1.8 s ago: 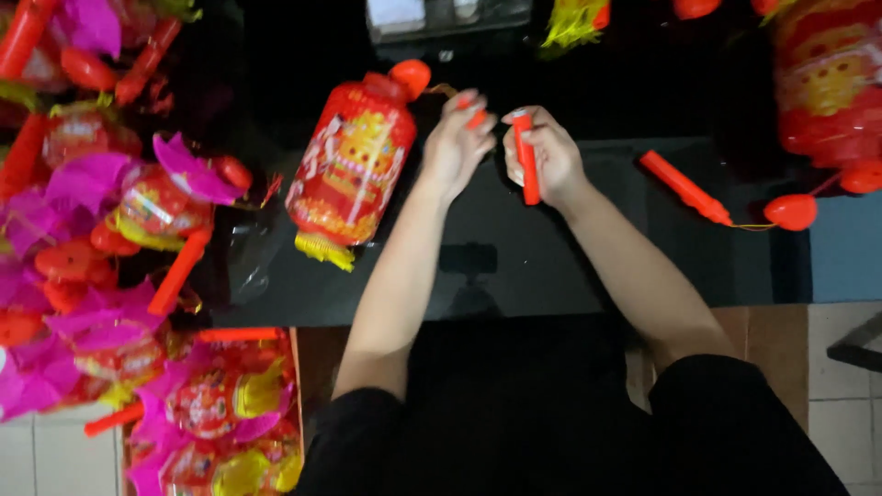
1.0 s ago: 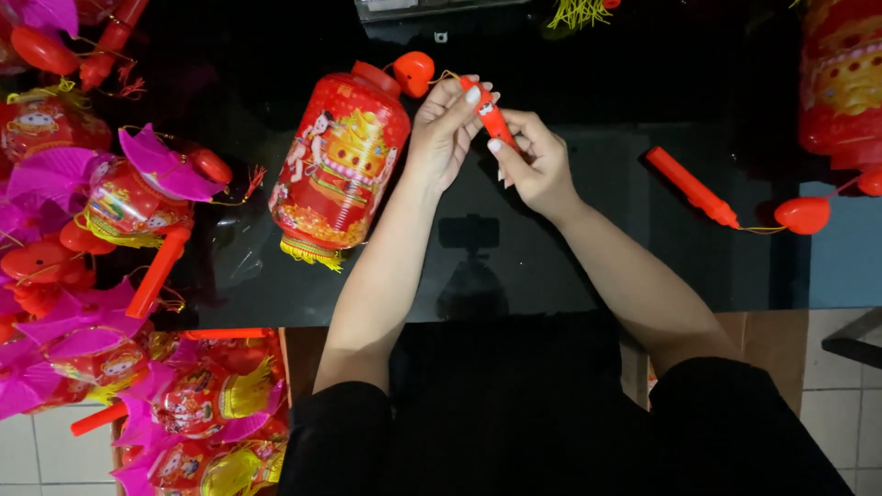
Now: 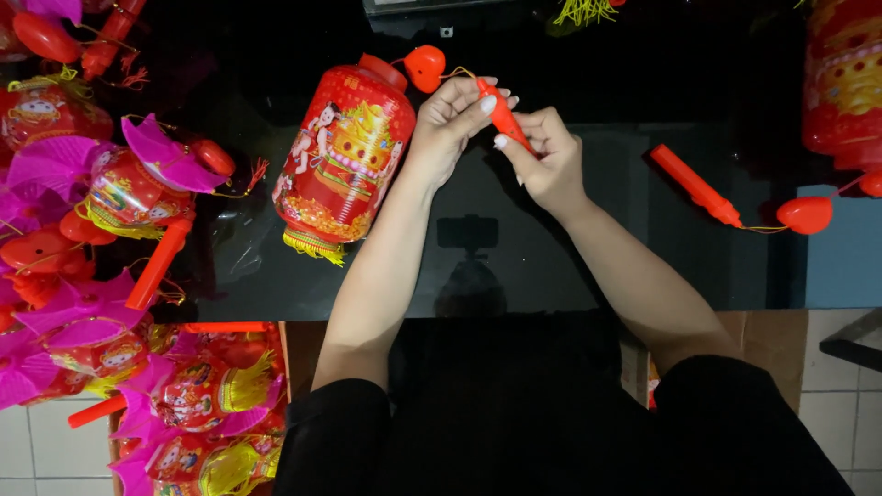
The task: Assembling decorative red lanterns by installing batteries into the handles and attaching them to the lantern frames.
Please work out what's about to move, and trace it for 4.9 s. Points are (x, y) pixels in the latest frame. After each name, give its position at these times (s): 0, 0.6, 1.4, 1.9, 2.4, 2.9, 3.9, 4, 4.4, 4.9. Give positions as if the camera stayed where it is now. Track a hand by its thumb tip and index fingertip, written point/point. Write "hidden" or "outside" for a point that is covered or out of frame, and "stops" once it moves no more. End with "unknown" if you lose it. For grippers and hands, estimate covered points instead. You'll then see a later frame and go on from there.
red tube lantern handle: (507, 124) (510, 136) (511, 140) (522, 147) stops
left hand: (489, 106)/(488, 89) (489, 110)/(496, 88) (494, 114)/(495, 94) (494, 114)/(500, 91) (495, 116)/(500, 96) (496, 119)/(504, 96) (505, 118)/(502, 90) (508, 122)/(508, 92) (506, 113)/(501, 100) (504, 130)/(520, 102)
right hand: (502, 137)/(512, 124) (511, 127)/(511, 141) (505, 136)/(507, 137) (513, 126)/(526, 139) (521, 115)/(495, 148) (514, 133)/(494, 139) (525, 110)/(518, 182) (529, 116)/(524, 188) (529, 110)/(508, 166) (529, 124)/(500, 156)

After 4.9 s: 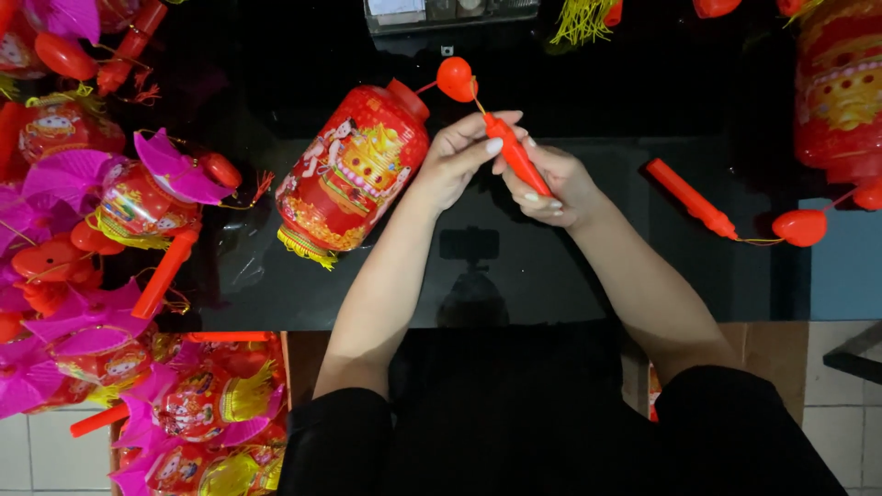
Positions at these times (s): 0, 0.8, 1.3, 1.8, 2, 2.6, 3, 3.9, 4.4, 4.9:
red cylindrical lantern with yellow tassel: (353, 168) (353, 168) (353, 168) (411, 182) (441, 144) (466, 184) (466, 181) (466, 182) (480, 178) (486, 199)
red tube lantern handle: (521, 163) (515, 157) (530, 140) (533, 148) (571, 133) (534, 182) (533, 177) (524, 173) (552, 173) (565, 188)
left hand: (502, 143)/(518, 116) (500, 120)/(501, 124) (551, 197)/(520, 129) (416, 185)/(385, 134) (409, 147)/(432, 124) (426, 189)/(469, 153) (426, 189)/(469, 151) (431, 194)/(469, 147) (461, 260)/(458, 116) (489, 286)/(463, 145)
right hand: (527, 138)/(499, 168) (513, 138)/(499, 156) (534, 117)/(516, 137) (541, 117)/(506, 113) (582, 97)/(538, 113) (541, 150)/(516, 147) (541, 147)/(512, 148) (529, 147)/(503, 136) (546, 176)/(548, 154) (546, 210)/(552, 186)

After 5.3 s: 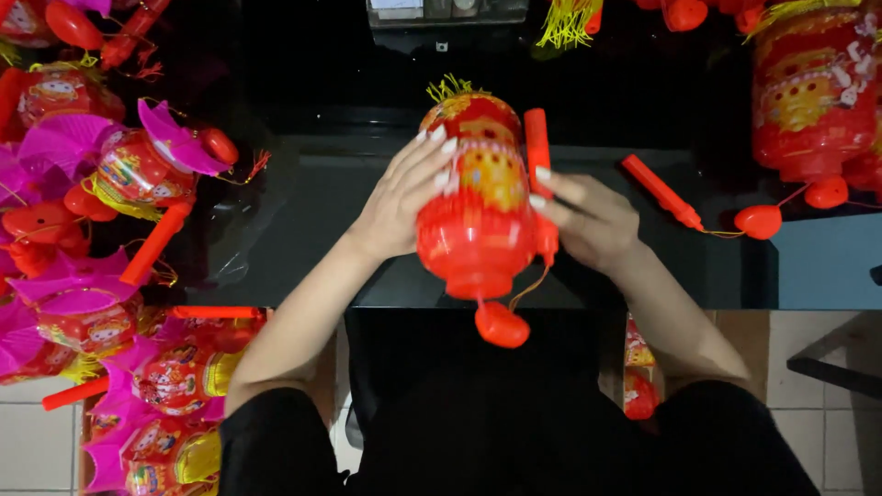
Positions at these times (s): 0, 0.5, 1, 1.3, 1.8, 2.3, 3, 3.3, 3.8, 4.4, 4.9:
red cylindrical lantern with yellow tassel: (475, 193) (475, 228) (476, 222) (490, 187) (476, 166) (451, 170) (384, 115) stops
red tube lantern handle: (540, 172) (540, 228) (542, 224) (537, 226) (529, 229) (545, 187) (543, 162) (531, 156) (526, 154) (518, 146) (524, 151)
left hand: (475, 225)/(454, 163) (446, 242)/(459, 264) (446, 233)/(463, 262) (483, 271)/(470, 139) (440, 129)/(492, 150) (443, 138)/(420, 136) (553, 279)/(539, 205) (518, 147)/(515, 127) (492, 129)/(502, 121) (485, 121)/(495, 106) (481, 126)/(496, 114)
right hand: (552, 223)/(531, 197) (543, 275)/(523, 269) (554, 279)/(526, 261) (550, 224)/(550, 192) (529, 169)/(494, 179) (545, 147)/(513, 169) (540, 155)/(529, 140) (543, 167)/(543, 160) (546, 161)/(541, 186) (539, 153)/(550, 183) (562, 160)/(556, 179)

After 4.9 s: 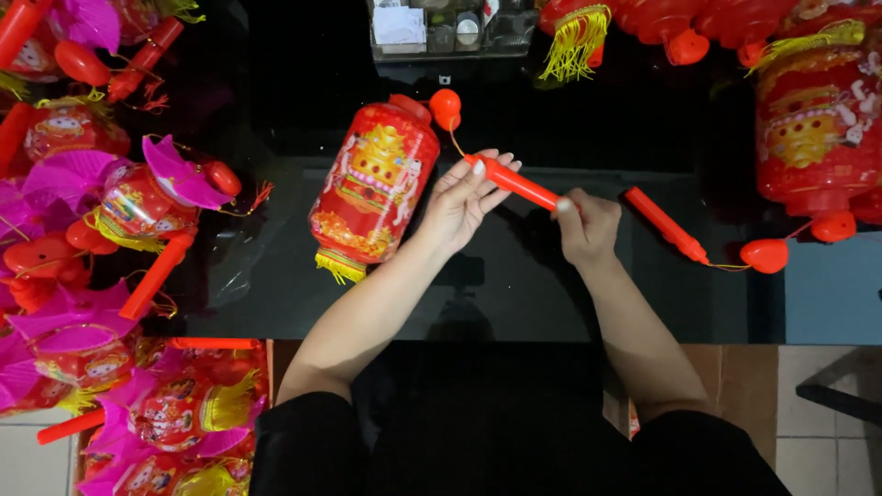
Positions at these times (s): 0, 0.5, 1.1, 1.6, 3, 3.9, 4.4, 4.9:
red tube lantern handle: (524, 187) (528, 187) (524, 187) (524, 185) (525, 182) (470, 246) (514, 146) (505, 183)
blue and white battery: hidden hidden hidden hidden hidden (448, 204) (448, 228) (455, 203)
left hand: (481, 163)/(496, 151) (478, 156)/(492, 144) (473, 151)/(491, 142) (475, 152)/(491, 142) (460, 144)/(475, 141) (453, 144)/(475, 153) (477, 155)/(511, 163) (457, 143)/(480, 150)
right hand: (562, 197)/(557, 214) (538, 208)/(554, 192) (533, 211)/(551, 198) (535, 202)/(549, 197) (539, 200)/(551, 186) (471, 265)/(466, 246) (516, 115)/(518, 91) (481, 189)/(491, 178)

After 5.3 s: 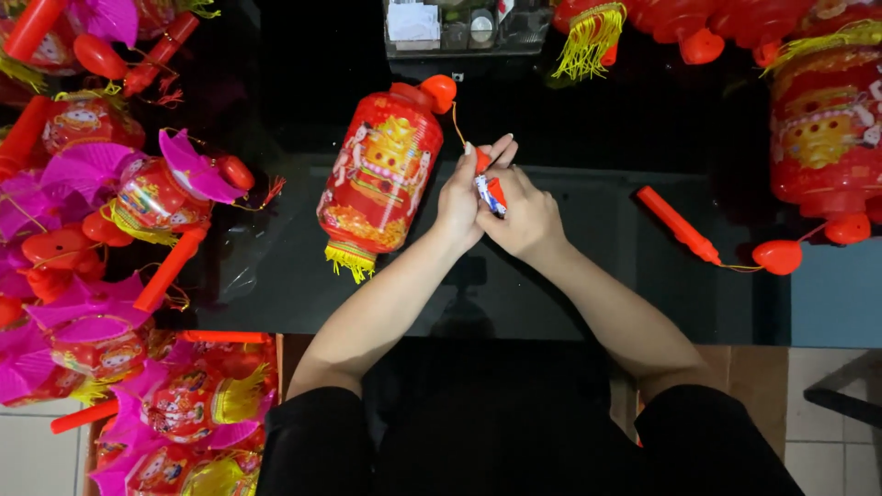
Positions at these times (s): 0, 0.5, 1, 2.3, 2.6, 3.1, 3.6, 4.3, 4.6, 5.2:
red tube lantern handle: (498, 193) (550, 144) (570, 140) (501, 178) (502, 182) (505, 187) (505, 180) (500, 175) (509, 183) (505, 183)
blue and white battery: (488, 194) (539, 144) (512, 134) stops
left hand: (471, 143)/(495, 148) (452, 143)/(470, 147) (459, 143)/(482, 141) (468, 138)/(485, 133) (470, 141)/(487, 133) (471, 144)/(487, 134) (464, 141)/(478, 130) (458, 144)/(473, 126) stops
right hand: (481, 204)/(487, 172) (530, 154)/(539, 134) (544, 139)/(563, 116) (513, 202)/(514, 210) (512, 204)/(514, 202) (512, 205)/(520, 196) (511, 197)/(524, 181) (510, 197)/(515, 201) (516, 208)/(527, 192) (506, 209)/(529, 205)

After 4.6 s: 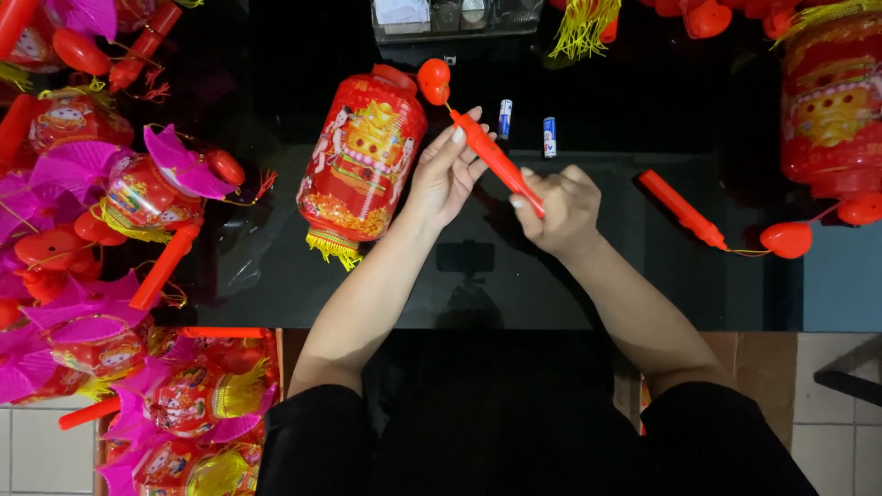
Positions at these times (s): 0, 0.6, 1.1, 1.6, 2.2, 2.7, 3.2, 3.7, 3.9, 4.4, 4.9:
red cylindrical lantern with yellow tassel: (361, 158) (361, 158) (361, 158) (361, 158) (361, 158) (361, 158) (361, 158) (361, 158) (361, 158) (361, 158) (387, 168)
red tube lantern handle: (506, 171) (502, 171) (500, 169) (511, 164) (511, 167) (510, 167) (506, 166) (514, 161) (503, 156) (514, 170) (586, 214)
left hand: (459, 132)/(474, 112) (458, 130)/(471, 108) (456, 126)/(470, 107) (461, 131)/(474, 110) (467, 135)/(480, 114) (466, 133)/(478, 113) (469, 133)/(479, 111) (466, 132)/(476, 111) (468, 136)/(477, 113) (488, 221)/(478, 193) (477, 218)/(454, 152)
right hand: (513, 196)/(524, 179) (503, 198)/(527, 193) (503, 193)/(517, 172) (508, 179)/(528, 167) (510, 181)/(534, 182) (510, 179)/(530, 181) (510, 179)/(521, 193) (512, 175)/(516, 169) (521, 168)/(509, 180) (523, 186)/(514, 183) (600, 247)/(598, 209)

